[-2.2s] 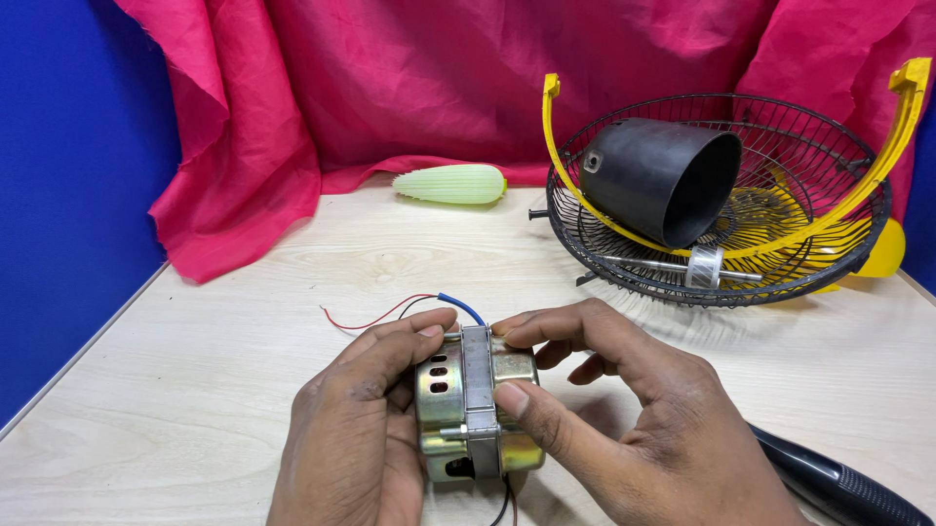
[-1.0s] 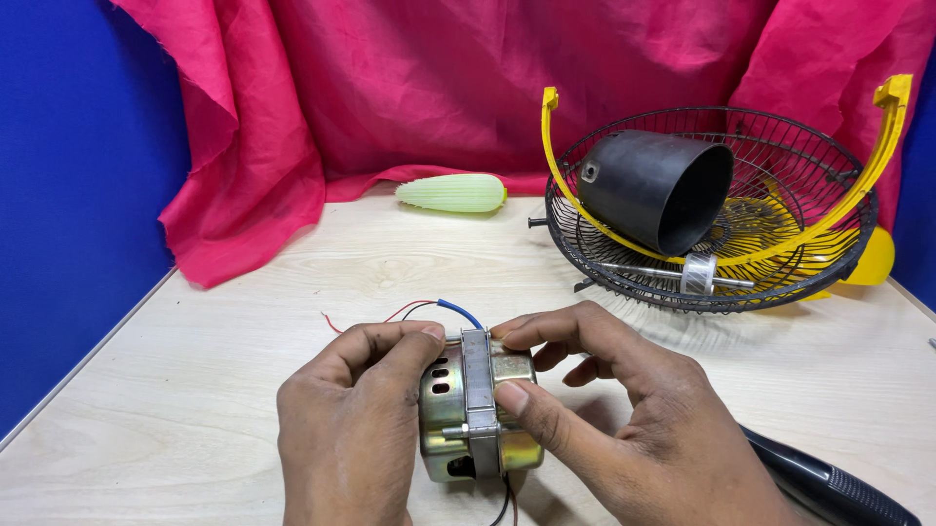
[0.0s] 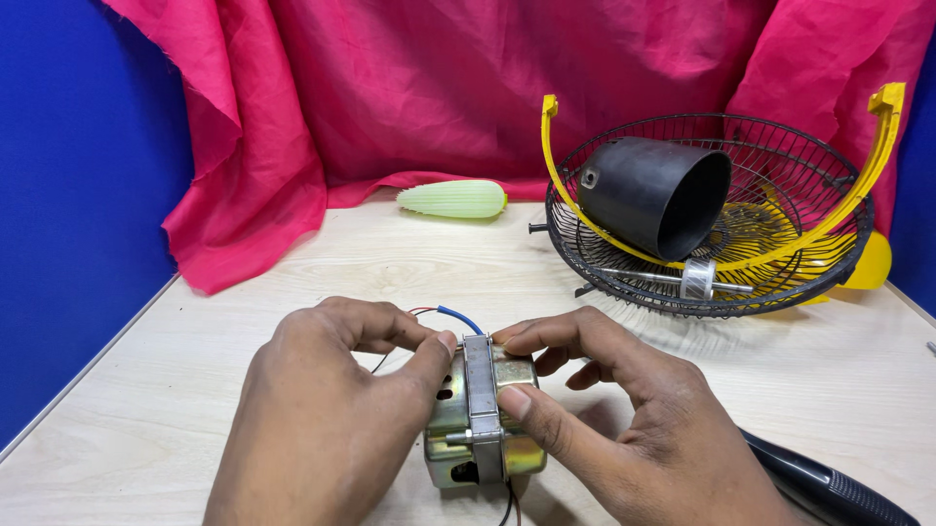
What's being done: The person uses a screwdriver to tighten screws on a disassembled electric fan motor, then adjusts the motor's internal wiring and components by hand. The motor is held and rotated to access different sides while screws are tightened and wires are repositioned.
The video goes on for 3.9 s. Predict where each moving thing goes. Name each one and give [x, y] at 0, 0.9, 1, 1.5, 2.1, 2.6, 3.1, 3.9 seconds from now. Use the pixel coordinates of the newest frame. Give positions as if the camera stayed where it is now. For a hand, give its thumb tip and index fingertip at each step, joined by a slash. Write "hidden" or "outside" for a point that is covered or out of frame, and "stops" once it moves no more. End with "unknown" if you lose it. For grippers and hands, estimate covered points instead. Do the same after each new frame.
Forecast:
left hand: [430, 356]/[414, 362] [425, 356]/[422, 347] [423, 343]/[421, 344] [431, 339]/[435, 343] stops

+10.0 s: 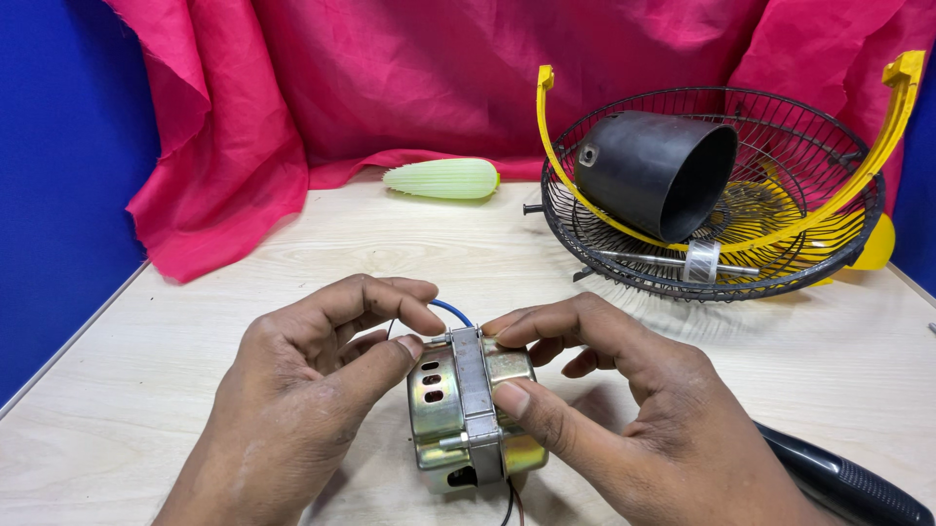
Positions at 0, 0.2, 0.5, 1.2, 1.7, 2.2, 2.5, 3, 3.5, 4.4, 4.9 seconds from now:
black-handled screwdriver: [810, 463] [810, 463] [810, 463] [810, 463] [735, 393] [667, 345] [666, 341] [665, 339] [664, 350] [681, 317] [666, 308]
right hand: [504, 403]/[502, 353] [502, 402]/[502, 353] [504, 400]/[503, 353] [639, 379]/[640, 315] [732, 428]/[727, 377] [689, 370]/[663, 313] [693, 371]/[664, 312] [697, 369]/[663, 309] [686, 384]/[656, 321] [747, 278]/[729, 283] [760, 309]/[740, 246]

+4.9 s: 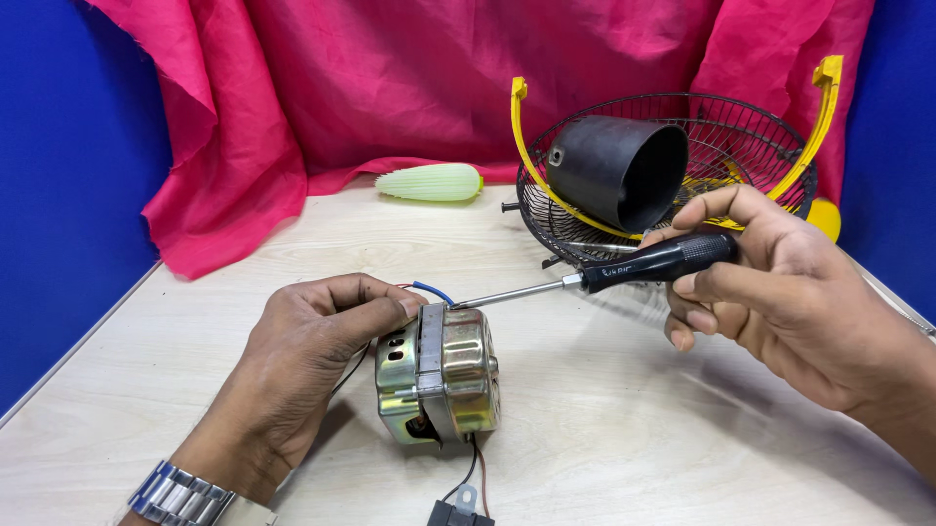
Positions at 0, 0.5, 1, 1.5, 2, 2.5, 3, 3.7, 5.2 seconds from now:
metal fan motor with wires: [436, 373] [438, 378] [442, 379] [441, 380] [439, 380] [442, 378] [441, 380] [443, 388] [465, 345]
black-handled screwdriver: [607, 275] [616, 274] [617, 272] [615, 272] [623, 272] [626, 275] [625, 276] [635, 291] [628, 326]
left hand: [408, 305]/[421, 314] [415, 307]/[424, 314] [415, 309]/[427, 316] [416, 309]/[426, 316] [420, 307]/[432, 313] [420, 308]/[432, 315] [420, 311]/[431, 317] [428, 304]/[436, 320] [488, 399]/[457, 287]
right hand: [694, 278]/[679, 227] [708, 249]/[682, 257] [726, 235]/[697, 252] [730, 245]/[690, 243] [736, 230]/[713, 251] [751, 206]/[703, 263] [735, 239]/[712, 254] [730, 225]/[732, 308] [660, 382]/[714, 357]

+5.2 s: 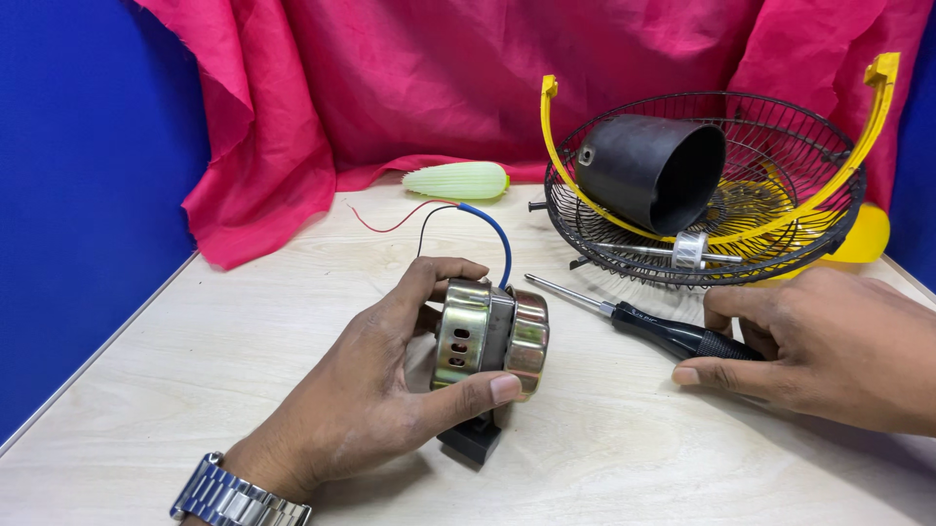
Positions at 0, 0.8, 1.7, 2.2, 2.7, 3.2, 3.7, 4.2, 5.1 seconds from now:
metal fan motor with wires: [491, 340] [476, 284] [561, 325] [535, 374] [547, 375] [552, 388] [556, 407] [568, 405] [545, 353]
black-handled screwdriver: [651, 326] [696, 329] stops
left hand: [515, 393]/[482, 284] [516, 354]/[389, 230] [579, 417]/[586, 377] [449, 236]/[512, 302] [511, 312]/[487, 216] [418, 241]/[415, 216] [451, 258]/[440, 302] [376, 249]/[349, 296] [472, 482]/[475, 282]
right hand: [684, 381]/[738, 358] [640, 320]/[612, 281] [559, 398]/[556, 269] [534, 459]/[535, 307] [532, 459]/[531, 305] [542, 425]/[545, 321] [542, 383]/[538, 376] [552, 373]/[552, 370] [537, 383]/[588, 305]

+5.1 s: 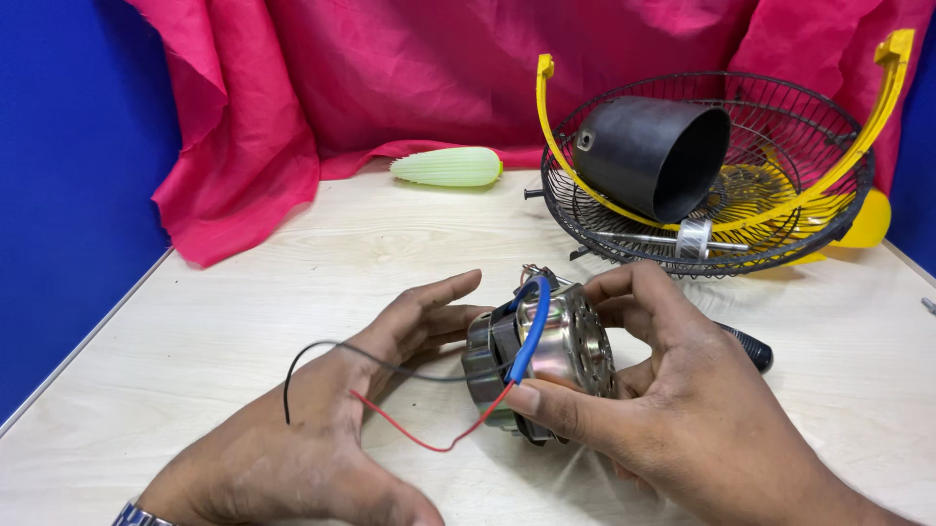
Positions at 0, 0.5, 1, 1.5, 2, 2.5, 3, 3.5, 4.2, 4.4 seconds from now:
metal fan motor with wires: [538, 359] [558, 348] [559, 344] [552, 348] [551, 353] [538, 360] [515, 356] [506, 365] [516, 369] [518, 371]
left hand: [448, 512]/[463, 283] [496, 348]/[523, 310] [502, 348]/[541, 340] [492, 351]/[532, 307] [509, 394]/[522, 298] [502, 404]/[502, 297] [485, 432]/[487, 303] [467, 429]/[484, 312] [473, 430]/[479, 318] [475, 424]/[475, 313]
right hand: [527, 393]/[586, 306] [541, 392]/[575, 284] [542, 402]/[573, 276] [546, 397]/[580, 273] [562, 366]/[569, 294] [584, 354]/[573, 333] [557, 409]/[554, 295] [636, 259]/[604, 272] [770, 342]/[761, 318] [800, 434]/[753, 410]

